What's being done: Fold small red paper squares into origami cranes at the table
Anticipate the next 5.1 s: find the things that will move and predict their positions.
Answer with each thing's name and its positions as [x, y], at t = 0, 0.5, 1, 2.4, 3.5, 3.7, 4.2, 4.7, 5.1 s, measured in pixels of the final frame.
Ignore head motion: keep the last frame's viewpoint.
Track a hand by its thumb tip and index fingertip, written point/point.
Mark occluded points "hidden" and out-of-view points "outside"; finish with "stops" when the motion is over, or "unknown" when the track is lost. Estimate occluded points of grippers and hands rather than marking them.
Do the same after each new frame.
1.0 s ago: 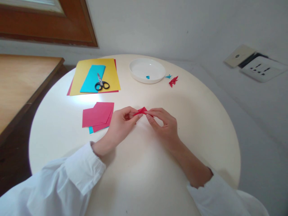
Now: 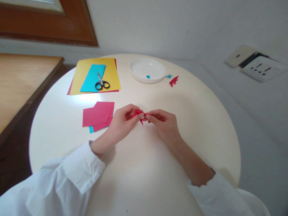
left hand: [144, 114]/[143, 114] [144, 114]/[142, 115] [146, 114]/[140, 116] [142, 114]/[136, 117] [140, 112]/[135, 115] [141, 112]/[135, 116] [140, 113]/[135, 117] [143, 117]/[137, 119] [145, 118]/[143, 112]

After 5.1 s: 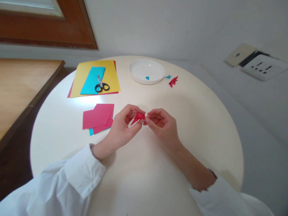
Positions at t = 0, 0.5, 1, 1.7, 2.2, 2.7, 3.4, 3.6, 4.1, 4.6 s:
red folded origami paper: [140, 118] [144, 115] [144, 116] [145, 115] [145, 118] stops
left hand: [145, 120]/[142, 114] [143, 116]/[146, 111] [141, 117]/[146, 111] [141, 118]/[144, 111] [142, 121]/[146, 111] [144, 123]/[148, 118] [140, 118]/[143, 119] [141, 115]/[140, 115] [143, 115]/[141, 115] [140, 118]/[143, 117]
right hand: [144, 118]/[149, 115] [147, 116]/[151, 113] [146, 117]/[150, 109] [146, 116]/[152, 112] [147, 116]/[153, 111] [146, 116]/[151, 112] [151, 113]/[151, 109] [148, 115]/[149, 110] [146, 118]/[145, 116] [146, 118]/[145, 119]

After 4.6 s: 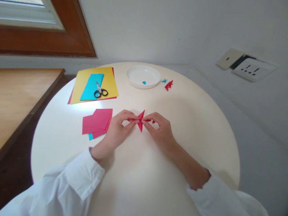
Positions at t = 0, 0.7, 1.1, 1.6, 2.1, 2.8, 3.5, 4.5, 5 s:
red folded origami paper: [140, 121] [139, 121] [139, 121] [140, 120] [142, 117] [142, 113] stops
left hand: [137, 121]/[139, 121] [134, 121]/[138, 123] [135, 120]/[138, 122] [136, 121]/[138, 124] [137, 118]/[137, 116] [136, 115]/[136, 117] [138, 113]/[136, 116] [137, 114]/[133, 117] [136, 112]/[132, 113]
right hand: [143, 121]/[142, 122] [142, 121]/[141, 123] [142, 121]/[141, 121] [143, 121]/[142, 120] [146, 118]/[145, 119] [149, 114]/[147, 114] [151, 113]/[150, 113] stops

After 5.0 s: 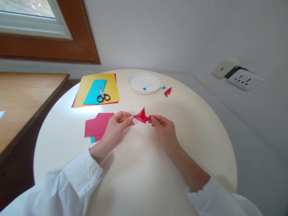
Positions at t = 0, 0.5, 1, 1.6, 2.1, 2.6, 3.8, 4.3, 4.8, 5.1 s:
red folded origami paper: [142, 116] [139, 120] [139, 123] [136, 122] stops
left hand: [136, 117]/[132, 118] [139, 121]/[135, 116] [141, 124]/[137, 117] [139, 123]/[137, 121] [139, 120]/[135, 120] [137, 118]/[134, 120] [136, 118]/[135, 120] stops
right hand: [150, 118]/[149, 117] [146, 121]/[144, 120] [147, 121]/[145, 119] [136, 132]/[141, 117] [138, 130]/[140, 117] [139, 131]/[140, 117] [138, 130]/[139, 121] [138, 130]/[138, 122] [140, 130]/[139, 122] [141, 128]/[140, 123]

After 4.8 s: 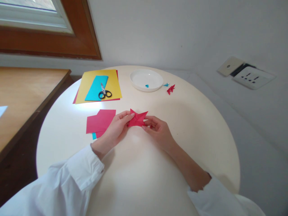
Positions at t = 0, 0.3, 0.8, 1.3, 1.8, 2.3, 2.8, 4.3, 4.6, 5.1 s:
red folded origami paper: [137, 119] [137, 119] [141, 120] [141, 120] [142, 122] [141, 124] stops
left hand: [137, 115]/[136, 117] [137, 114]/[136, 117] [140, 116]/[143, 123] [139, 116]/[138, 119] [140, 116]/[137, 121] [139, 119]/[138, 122] [138, 118]/[137, 121] [141, 122]/[141, 125] stops
right hand: [142, 127]/[141, 119] [142, 125]/[141, 120] [145, 124]/[142, 122] [146, 123]/[143, 121] [149, 123]/[144, 122] [147, 123]/[141, 121] [146, 123]/[139, 119] [143, 125]/[141, 117] stops

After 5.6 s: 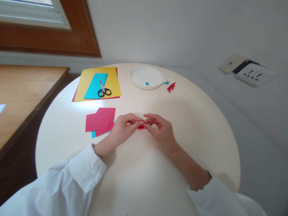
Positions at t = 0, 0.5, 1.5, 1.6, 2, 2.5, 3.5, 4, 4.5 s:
red folded origami paper: [141, 125] [141, 126] [141, 126] [141, 126] [141, 126] [137, 121] [139, 124] stops
left hand: [143, 121]/[143, 124] [142, 121]/[143, 124] [144, 122]/[144, 125] [144, 122]/[144, 125] [143, 121]/[143, 125] [140, 115]/[139, 119] [144, 119]/[142, 123] [144, 121]/[144, 123] [146, 122]/[144, 123]
right hand: [143, 124]/[143, 116] [143, 124]/[142, 117] [143, 125]/[143, 116] [143, 125]/[143, 117] [142, 125]/[142, 117] [143, 125]/[143, 121] [145, 126]/[140, 126] stops

